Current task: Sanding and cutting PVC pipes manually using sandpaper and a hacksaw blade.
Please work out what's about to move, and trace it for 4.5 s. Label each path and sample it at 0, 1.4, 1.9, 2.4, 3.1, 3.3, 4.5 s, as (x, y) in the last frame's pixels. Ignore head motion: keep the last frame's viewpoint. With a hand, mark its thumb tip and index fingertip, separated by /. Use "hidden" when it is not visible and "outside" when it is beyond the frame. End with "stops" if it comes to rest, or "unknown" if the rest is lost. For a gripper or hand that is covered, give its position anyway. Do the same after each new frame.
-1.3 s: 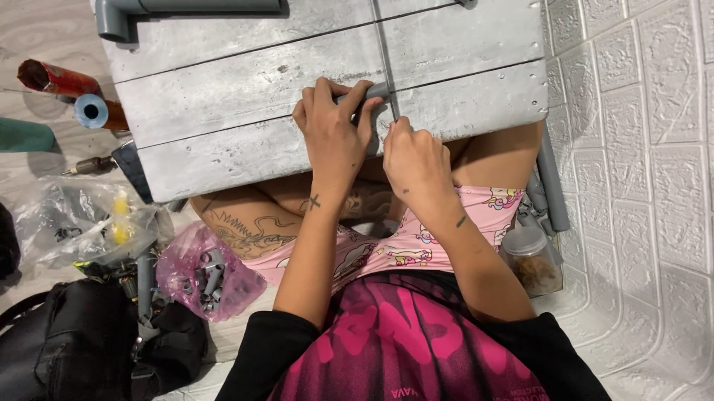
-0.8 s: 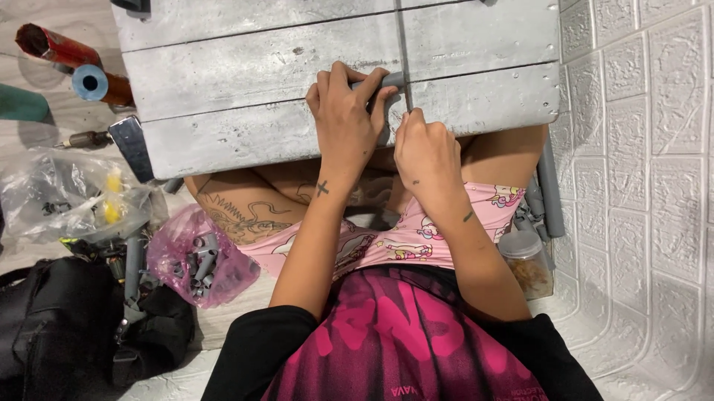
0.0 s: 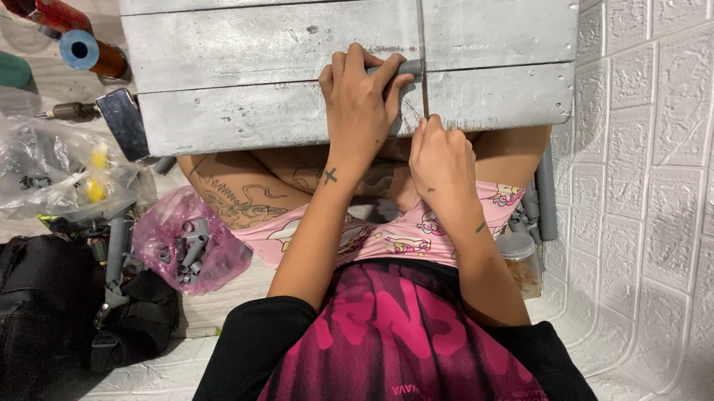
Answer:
hacksaw blade: (423, 47) (425, 106) (420, 45) (424, 82) (424, 99) (422, 73) (421, 54)
right hand: (423, 125)/(430, 139) (424, 181)/(430, 191) (419, 109)/(427, 126) (423, 154)/(429, 165) (422, 171)/(429, 183) (421, 139)/(426, 158) (423, 121)/(430, 138)

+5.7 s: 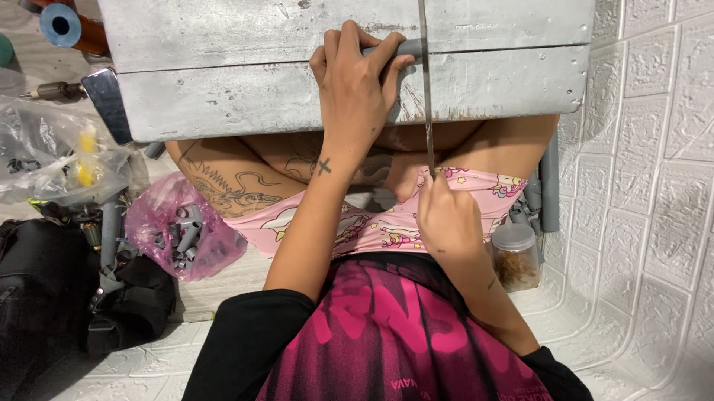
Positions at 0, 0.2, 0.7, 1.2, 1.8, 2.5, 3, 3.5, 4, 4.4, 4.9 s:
hacksaw blade: (427, 100) (426, 70) (426, 98) (426, 64) (423, 40) (423, 52) (422, 32) (424, 58) (427, 105) (421, 40) (421, 50)
right hand: (426, 179)/(432, 183) (423, 148)/(428, 161) (424, 175)/(430, 183) (421, 144)/(427, 158) (421, 122)/(427, 136) (421, 133)/(423, 152) (421, 114)/(427, 130) (424, 141)/(428, 154) (426, 190)/(432, 185) (419, 127)/(425, 142) (411, 139)/(419, 153)

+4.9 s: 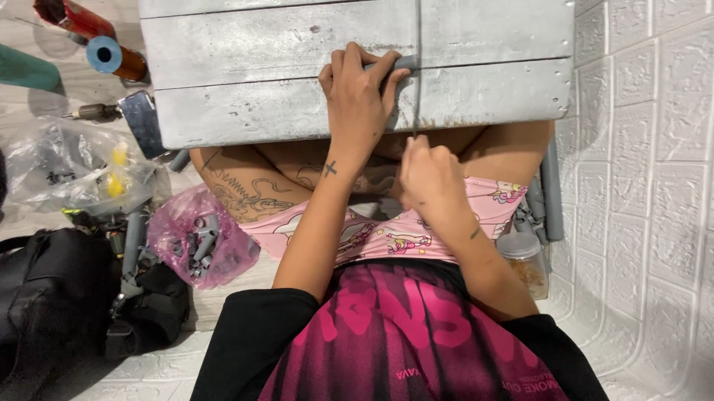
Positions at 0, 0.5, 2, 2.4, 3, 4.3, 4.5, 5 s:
hacksaw blade: (418, 67) (421, 81) (419, 70) (416, 42) (437, 98) (468, 87) (439, 75) (417, 72)
short grey PVC pipe: (395, 63) (394, 66) (395, 66) (392, 65) (394, 65) (373, 112) (375, 72) (395, 68)
left hand: (403, 69)/(397, 61) (402, 70)/(396, 65) (402, 70)/(397, 64) (400, 70)/(396, 65) (401, 70)/(397, 62) (404, 121)/(404, 94) (404, 75)/(397, 62) (406, 73)/(395, 64)
right hand: (412, 145)/(420, 160) (424, 156)/(432, 173) (420, 150)/(422, 170) (415, 120)/(422, 144) (439, 189)/(447, 201) (463, 166)/(461, 190) (437, 161)/(440, 176) (423, 147)/(428, 166)

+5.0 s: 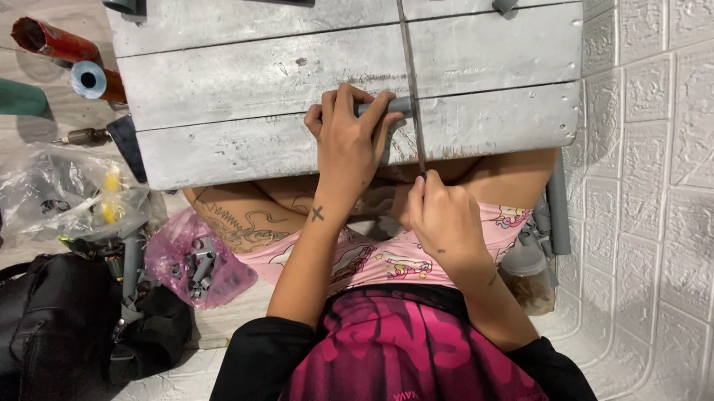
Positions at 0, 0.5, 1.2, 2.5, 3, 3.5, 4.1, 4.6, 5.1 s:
hacksaw blade: (414, 100) (416, 107) (417, 116) (421, 119) (416, 86) stops
right hand: (421, 180)/(427, 198) (419, 184)/(428, 196) (420, 191)/(430, 203) (425, 195)/(435, 209) (421, 157)/(430, 175) (420, 153)/(428, 170) (420, 162)/(427, 180) (420, 156)/(429, 174) (421, 159)/(430, 174)

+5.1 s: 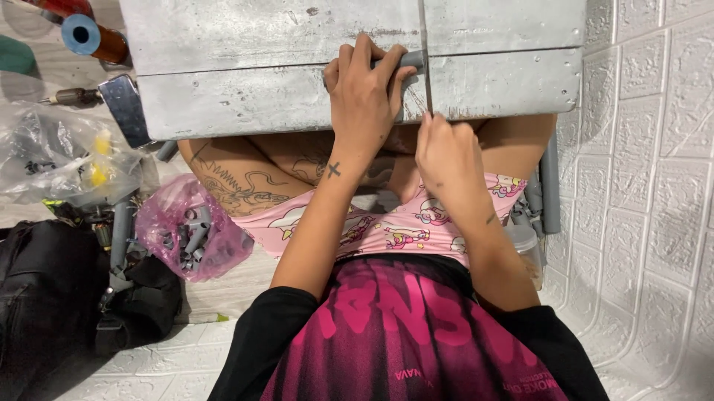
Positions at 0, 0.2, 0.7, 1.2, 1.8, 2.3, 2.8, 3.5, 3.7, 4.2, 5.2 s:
hacksaw blade: (425, 47) (427, 75) (426, 55) (425, 42) (425, 39) (422, 42) (430, 94) (423, 54) (424, 58) (422, 41) (424, 54)
right hand: (426, 122)/(433, 140) (429, 152)/(433, 170) (426, 131)/(432, 151) (424, 118)/(431, 138) (425, 113)/(432, 137) (428, 118)/(433, 142) (430, 171)/(431, 179) (427, 131)/(430, 152) (424, 138)/(426, 161) (424, 120)/(432, 140) (426, 136)/(432, 156)

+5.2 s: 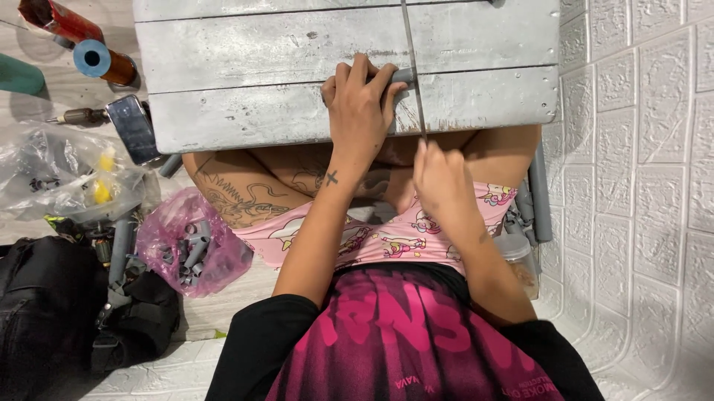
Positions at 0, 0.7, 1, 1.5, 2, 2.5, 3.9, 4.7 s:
hacksaw blade: (415, 71) (413, 66) (422, 120) (419, 108) (414, 66) (411, 59) (408, 55) (499, 117)
right hand: (419, 147)/(425, 166) (418, 133)/(426, 153) (427, 191)/(436, 204) (423, 182)/(430, 196) (417, 137)/(424, 159) (417, 121)/(424, 145) (416, 120)/(426, 148) (487, 200)/(488, 225)

